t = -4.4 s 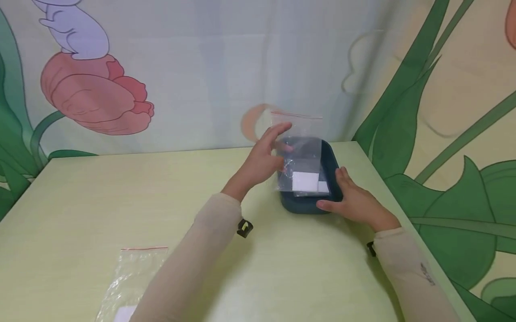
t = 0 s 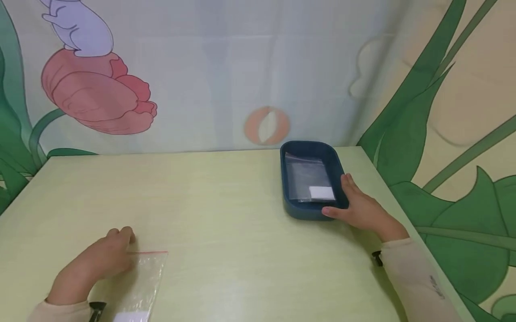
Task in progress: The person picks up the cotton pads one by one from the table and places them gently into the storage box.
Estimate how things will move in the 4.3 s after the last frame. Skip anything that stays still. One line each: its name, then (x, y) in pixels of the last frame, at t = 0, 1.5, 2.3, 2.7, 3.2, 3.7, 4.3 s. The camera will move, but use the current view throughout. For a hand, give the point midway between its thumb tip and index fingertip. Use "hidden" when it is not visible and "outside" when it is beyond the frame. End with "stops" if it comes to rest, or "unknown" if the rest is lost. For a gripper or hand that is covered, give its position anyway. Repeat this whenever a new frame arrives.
clear zip bag with white cotton pad: (137, 288) (163, 222) (165, 210) (169, 221) (169, 221) (178, 221) (220, 205)

